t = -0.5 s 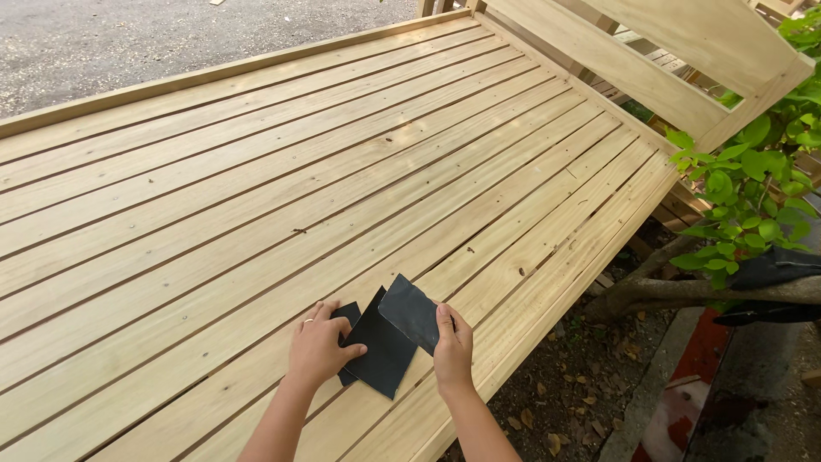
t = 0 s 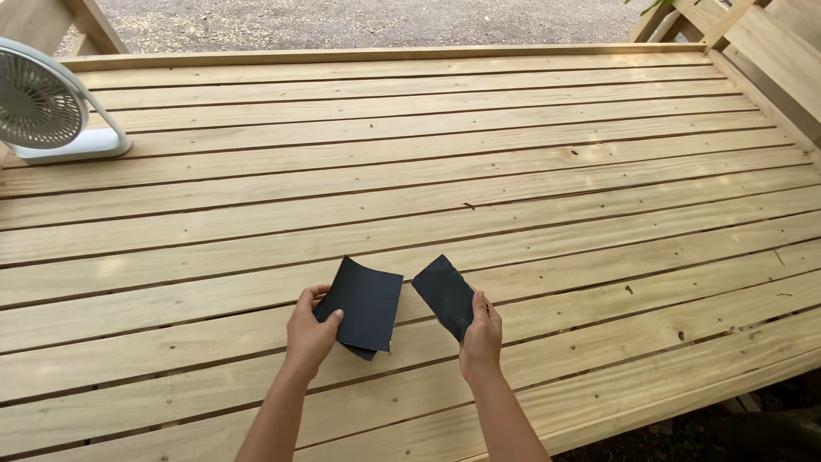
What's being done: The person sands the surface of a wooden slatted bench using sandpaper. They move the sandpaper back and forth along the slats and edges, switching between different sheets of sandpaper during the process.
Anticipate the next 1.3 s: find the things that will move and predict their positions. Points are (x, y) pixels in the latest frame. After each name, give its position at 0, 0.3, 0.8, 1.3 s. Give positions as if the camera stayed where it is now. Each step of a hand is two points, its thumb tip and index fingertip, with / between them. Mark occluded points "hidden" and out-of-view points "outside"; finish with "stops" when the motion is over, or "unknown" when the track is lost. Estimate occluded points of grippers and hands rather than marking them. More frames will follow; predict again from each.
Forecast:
stack of black sandpaper sheets: (363, 305) (141, 347) (69, 382) (69, 382)
small dark sandpaper piece with tan backing: (448, 296) (417, 285) (454, 248) (396, 267)
left hand: (339, 311)/(329, 289) (125, 367)/(70, 350) (282, 258)/(265, 230) (255, 288)/(254, 269)
right hand: (485, 291)/(465, 286) (454, 277)/(432, 271) (446, 260)/(455, 240) (399, 292)/(396, 267)

